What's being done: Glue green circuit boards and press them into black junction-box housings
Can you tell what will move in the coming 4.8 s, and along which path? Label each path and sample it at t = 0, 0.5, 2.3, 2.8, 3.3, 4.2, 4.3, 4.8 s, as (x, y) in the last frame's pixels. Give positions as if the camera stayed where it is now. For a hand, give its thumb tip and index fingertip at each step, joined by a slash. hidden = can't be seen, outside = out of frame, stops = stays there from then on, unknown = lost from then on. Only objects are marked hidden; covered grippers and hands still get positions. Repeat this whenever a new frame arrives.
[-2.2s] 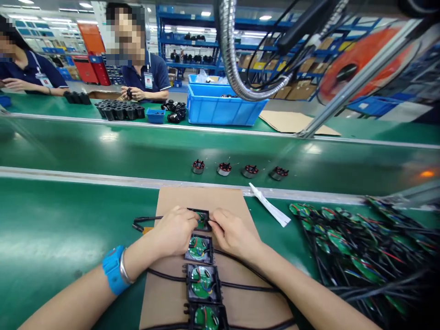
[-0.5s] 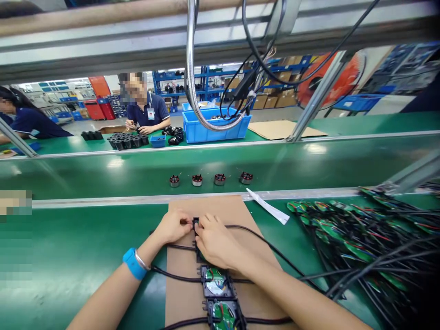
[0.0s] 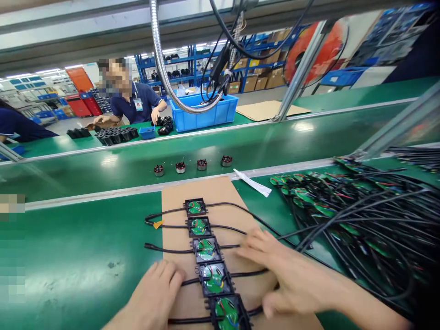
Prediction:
bunch of assembled junction boxes with cables: (206, 252) (200, 226) (122, 165) stops
black junction-box housing: hidden hidden hidden hidden hidden hidden outside (189, 251)
black junction-box housing: hidden hidden hidden hidden hidden hidden outside (189, 253)
black junction-box housing: hidden hidden hidden hidden hidden hidden outside (190, 247)
black junction-box housing: hidden hidden hidden hidden hidden outside outside (179, 249)
left hand: (183, 304)/(182, 281) (173, 236)/(174, 214) outside outside outside outside outside (94, 263)/(93, 265)
right hand: (250, 288)/(231, 259) (241, 231)/(229, 213) unknown

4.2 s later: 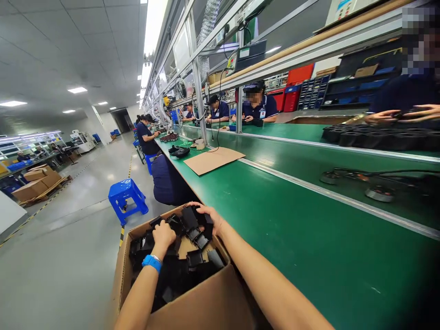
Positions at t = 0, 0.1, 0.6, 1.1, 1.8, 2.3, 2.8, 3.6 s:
black junction-box housing: hidden hidden (386, 297) outside outside stops
black junction-box housing: (192, 219) (203, 212) hidden hidden hidden hidden hidden hidden
left hand: (174, 230)/(170, 226) (171, 227)/(168, 223) (348, 266)/(331, 262) outside unknown
right hand: (192, 210)/(188, 208) (204, 206)/(197, 202) unknown

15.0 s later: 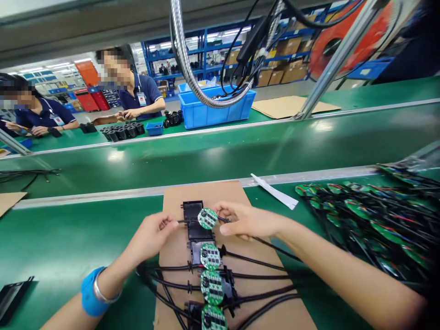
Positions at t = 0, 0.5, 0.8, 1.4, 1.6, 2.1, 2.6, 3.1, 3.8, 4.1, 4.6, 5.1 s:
round green circuit board with cables: (207, 218) (195, 210) stops
round green circuit board with cables: (210, 257) (210, 257) (210, 258) (201, 229) (203, 230) (200, 228) stops
round green circuit board with cables: (212, 286) (212, 286) (212, 286) (212, 286) (212, 286) (213, 288) (209, 255) (210, 254) (206, 254) stops
round green circuit board with cables: (214, 319) (214, 319) (214, 319) (214, 319) (214, 319) (214, 319) (214, 319) (214, 319) outside outside (229, 299) (210, 285)
left hand: (177, 222)/(175, 230) (167, 216)/(167, 220) (190, 274)/(188, 267) (178, 231)/(178, 234) (179, 231)/(178, 235) (190, 300)/(190, 293) (183, 259)/(183, 258) (185, 261)/(186, 260) outside/(204, 326) outside/(207, 318) (197, 305)/(209, 297) outside/(192, 324)
right hand: (218, 229)/(213, 218) (218, 209)/(219, 212) (214, 267)/(216, 256) (228, 224)/(225, 227) (230, 227)/(227, 231) (215, 304)/(218, 289) (237, 259)/(227, 248) (234, 250)/(231, 256) outside outside (265, 290)/(273, 307) (251, 319)/(249, 323)

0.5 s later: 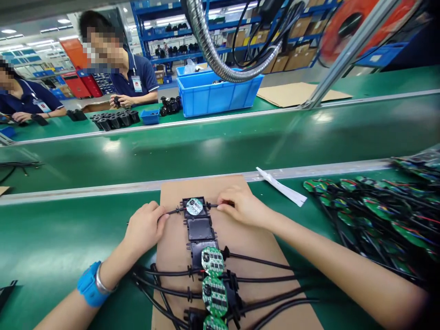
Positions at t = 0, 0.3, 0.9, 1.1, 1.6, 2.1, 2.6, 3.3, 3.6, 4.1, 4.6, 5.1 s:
round green circuit board with cables: (212, 261) (211, 262) (201, 228) (204, 229) (200, 227) stops
round green circuit board with cables: (215, 295) (215, 295) (215, 295) (215, 295) (216, 299) (211, 260) (211, 258) (207, 257) stops
round green circuit board with cables: (215, 324) (215, 324) (215, 324) (215, 324) (215, 324) (215, 324) (215, 324) outside outside (233, 310) (211, 291) (211, 291)
left hand: (164, 213)/(164, 217) (189, 279)/(187, 271) (175, 231)/(176, 234) (177, 230)/(176, 234) (190, 309)/(189, 300) (182, 264)/(181, 262) (184, 265)/(184, 264) outside outside (197, 316)/(210, 308) outside outside
right hand: (219, 206)/(221, 209) (216, 273)/(219, 261) (231, 222)/(227, 226) (233, 226)/(229, 230) (218, 315)/(220, 297) (242, 263)/(231, 250) (238, 252)/(234, 259) outside outside (272, 297)/(281, 316) outside outside

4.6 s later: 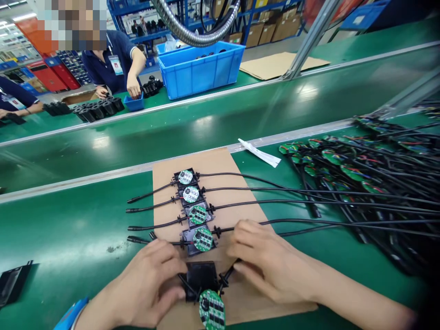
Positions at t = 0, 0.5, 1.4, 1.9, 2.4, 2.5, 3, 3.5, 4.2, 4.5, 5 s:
round green circuit board with cables: (212, 310) (198, 292) (204, 284) (208, 282) (214, 281) (213, 280) (214, 284) (214, 284) hidden hidden hidden
white glue tube: (261, 154) (261, 154) (261, 154) (261, 154) (261, 154) (261, 154) (254, 149) (208, 169) (201, 187) (202, 192) (193, 191)
left hand: (178, 277)/(189, 269) (152, 290)/(168, 283) (160, 292)/(175, 283) (161, 294)/(177, 294) (162, 289)/(179, 288) (162, 288)/(178, 286) (191, 235)/(193, 239) (213, 194)/(215, 199) (202, 207)/(209, 214) (200, 209)/(210, 210) (196, 197)/(200, 198)
right hand: (237, 256)/(236, 260) (240, 270)/(246, 285) (242, 262)/(245, 272) (247, 258)/(251, 273) (255, 257)/(248, 267) (255, 262)/(247, 268) (255, 154)/(255, 147) (214, 180)/(209, 186) (205, 209)/(202, 216) (204, 209)/(204, 216) (208, 208)/(206, 206)

